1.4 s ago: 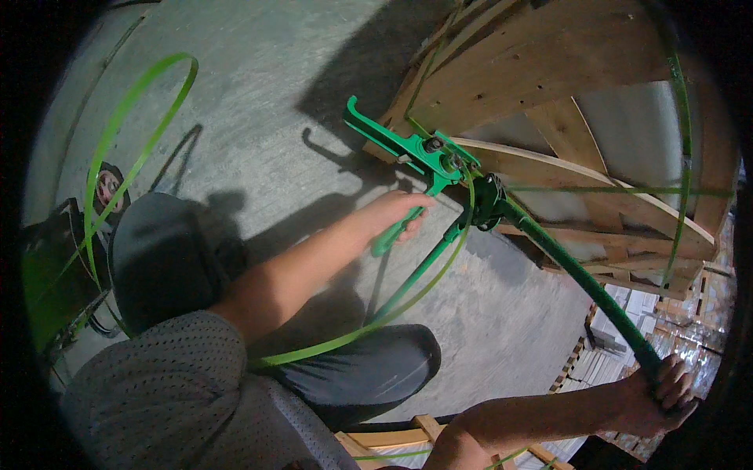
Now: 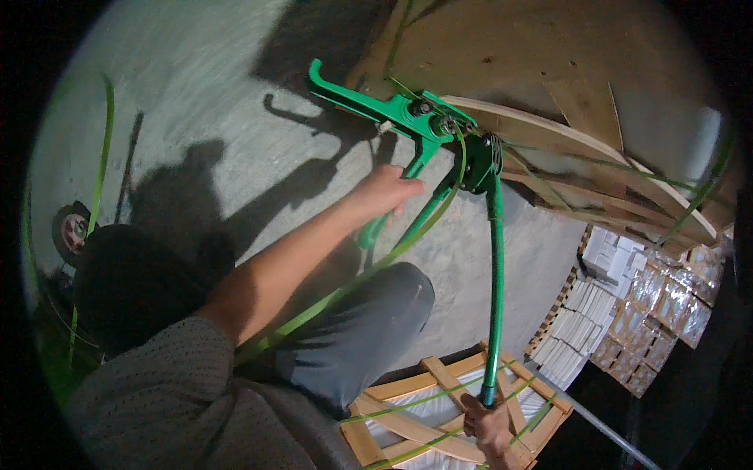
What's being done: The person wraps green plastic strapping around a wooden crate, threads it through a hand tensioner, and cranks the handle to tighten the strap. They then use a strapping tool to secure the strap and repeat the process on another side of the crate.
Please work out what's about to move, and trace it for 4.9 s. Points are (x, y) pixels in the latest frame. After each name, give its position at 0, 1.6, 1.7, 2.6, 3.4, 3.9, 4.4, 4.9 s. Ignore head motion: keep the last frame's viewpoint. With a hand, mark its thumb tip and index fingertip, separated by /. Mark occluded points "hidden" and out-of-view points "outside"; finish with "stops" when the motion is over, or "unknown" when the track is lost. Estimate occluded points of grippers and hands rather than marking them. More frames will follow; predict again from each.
long-handled green strap sealer: (482, 170) (464, 158) (464, 157) (487, 166) (491, 175) (486, 258) (521, 320) (587, 300)
left hand: (423, 186)/(408, 197) (404, 232)/(396, 227) (399, 238)/(391, 236) (417, 263)/(410, 262) (429, 262)/(415, 262) (403, 295)/(395, 293) (477, 253)/(471, 246) (445, 289)/(432, 287)
right hand: (463, 398)/(472, 412) (380, 318)/(380, 317) (381, 318)/(381, 317) (703, 278)/(708, 265) (713, 218)/(701, 240) (670, 371)/(646, 383) (613, 420)/(602, 413) outside

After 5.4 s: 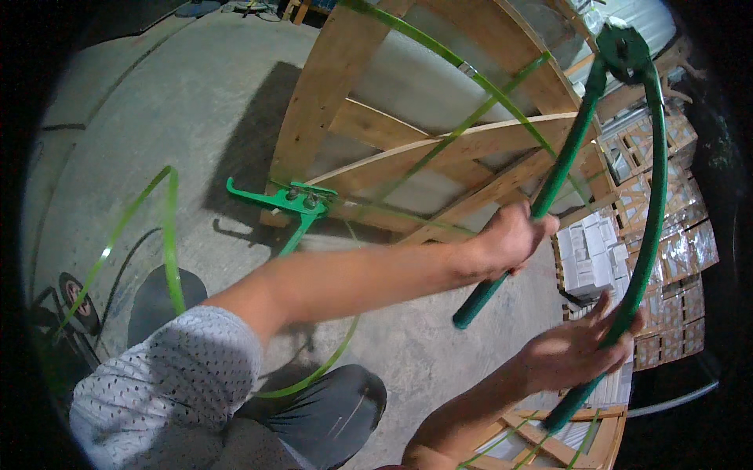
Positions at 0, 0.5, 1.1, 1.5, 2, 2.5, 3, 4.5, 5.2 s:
green hand strap tensioner: (299, 202) (299, 202) (299, 202) (301, 205) (295, 207) (295, 210) (295, 210) (292, 295) (292, 379)
long-handled green strap sealer: (624, 65) (582, 80) (505, 31) stops
long green plastic strap: (324, 370) (324, 370) (324, 370) (324, 370) (324, 370) (324, 370) (324, 370) (341, 352) (415, 456)
left hand: (554, 222)/(537, 240) (623, 114)/(605, 121) (288, 98)/(283, 107) (249, 182)/(239, 187) (250, 216)/(246, 189) (248, 204)/(250, 192) (247, 195)/(244, 197) (210, 388)/(203, 385) (274, 387)/(276, 406)
right hand: (620, 353)/(633, 326) (627, 146)/(615, 133) (298, 272)/(296, 281) (288, 225)/(276, 233) (286, 206)/(272, 193) (290, 204)/(271, 201) (282, 197)/(270, 201) (280, 298)/(272, 305) (277, 396)/(266, 397)

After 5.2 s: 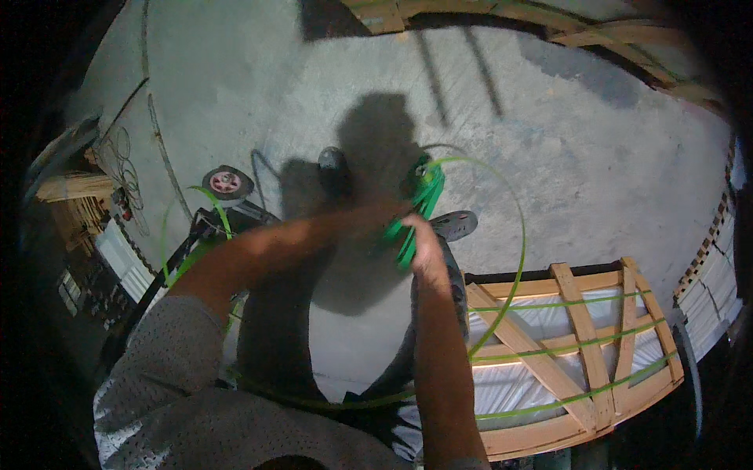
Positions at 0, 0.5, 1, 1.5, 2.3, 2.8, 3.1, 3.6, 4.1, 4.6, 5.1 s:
green hand strap tensioner: (426, 197) (462, 372) outside hidden hidden hidden (129, 438) (104, 433) (180, 463) (170, 397) (167, 393)
long green plastic strap: (508, 300) (193, 166) (59, 247) (80, 298) (91, 264) (137, 292) (107, 253) stops
short green strap offcut: hidden hidden hidden hidden hidden hidden hidden (116, 435) (515, 350) (661, 198) (292, 462)
left hand: (408, 207)/(412, 220) (419, 343)/(402, 340) (194, 423)/(185, 389) (172, 439)/(159, 412) (172, 436)/(153, 409) (196, 439)/(199, 409) (244, 413)/(250, 392) (175, 429)/(199, 419) (208, 438)/(224, 443) (188, 387)/(194, 386) (207, 418)/(208, 417)
right hand: (408, 218)/(400, 217) (403, 363)/(389, 350) outside outside unknown

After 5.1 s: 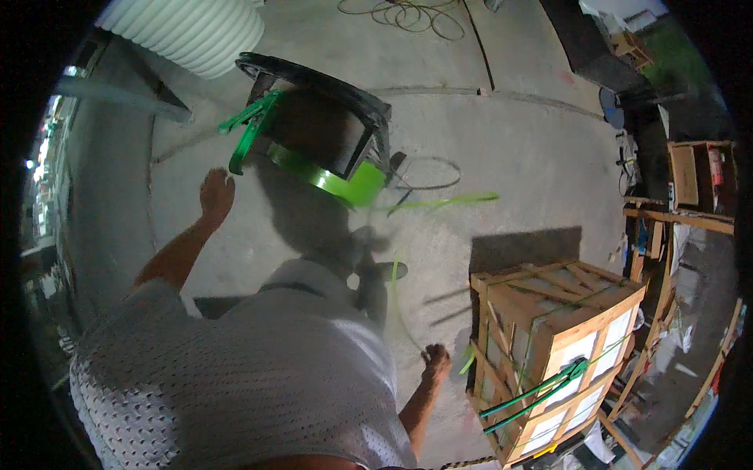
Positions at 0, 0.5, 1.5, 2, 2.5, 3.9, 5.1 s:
strapping dispenser cart with green roll: (324, 147) (344, 152) (359, 153) (364, 157) (357, 161) hidden (322, 196)
left hand: (229, 177)/(226, 173) (386, 76)/(377, 69) (371, 82)/(341, 81) (355, 77)/(334, 75) (365, 82)/(343, 80) (505, 355)/(506, 346) (441, 369)/(445, 362)
right hand: (442, 348)/(437, 344) (478, 227)/(476, 219) (331, 199)/(330, 205) (365, 216)/(357, 219) (379, 323)/(374, 320) (360, 321)/(359, 315) (389, 187)/(391, 189)

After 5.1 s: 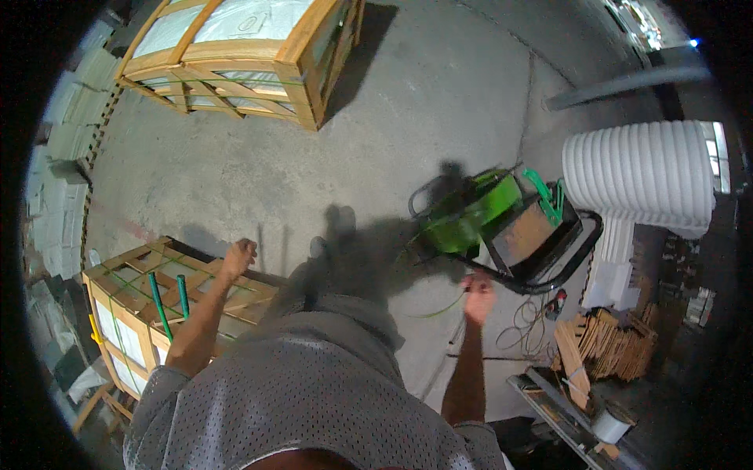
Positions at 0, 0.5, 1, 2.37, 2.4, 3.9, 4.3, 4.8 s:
strapping dispenser cart with green roll: (494, 223) (509, 240) (519, 242) (522, 254) (525, 254) (516, 178) (522, 178) (524, 177)
long green plastic strap: (441, 310) (441, 310) (441, 310) (441, 310) (441, 310) (442, 165) (431, 182) (419, 184)
left hand: (253, 245)/(255, 249) (297, 275)/(294, 277) (473, 295)/(465, 291) (506, 337)/(501, 319) (513, 330)/(509, 311) (437, 158)/(437, 156) (421, 175)/(421, 172) (418, 195)/(417, 195)
right hand: (478, 276)/(472, 275) (574, 278)/(577, 262) (570, 251)/(572, 252) (524, 329)/(527, 327) (529, 322)/(533, 320) (612, 203)/(625, 201) (611, 205)/(622, 202) (601, 195)/(607, 193)

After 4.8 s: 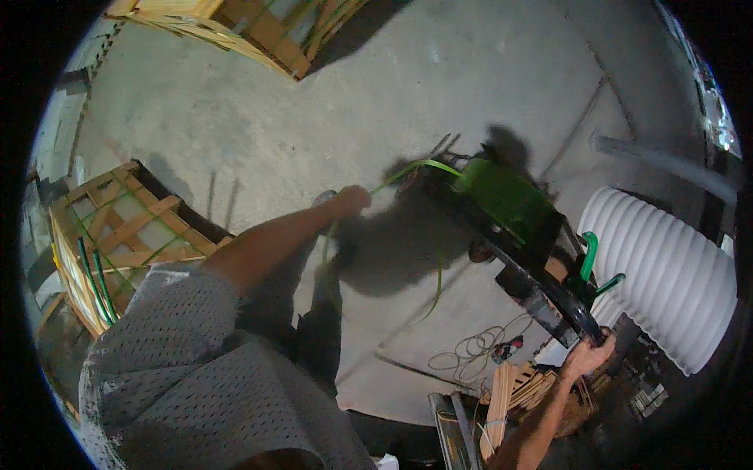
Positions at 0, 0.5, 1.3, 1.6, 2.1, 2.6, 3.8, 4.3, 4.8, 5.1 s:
strapping dispenser cart with green roll: (518, 235) (512, 262) (525, 195) (525, 195) (525, 195) (525, 195) (525, 195) (525, 195) hidden hidden
long green plastic strap: (394, 177) (289, 217) (116, 249) (223, 399) (222, 344) (179, 310) (102, 229) (143, 268) (100, 203) (100, 179)
left hand: (361, 207)/(362, 206) (197, 293)/(200, 289) unknown
right hand: (594, 332)/(604, 332) (592, 313)/(606, 314) (289, 347)/(288, 335) (224, 399)/(221, 391) (249, 382)/(257, 378) (363, 359)/(372, 349) (257, 338)/(267, 329) (117, 242)/(126, 233) (114, 220)/(126, 228) (105, 184)/(118, 176)

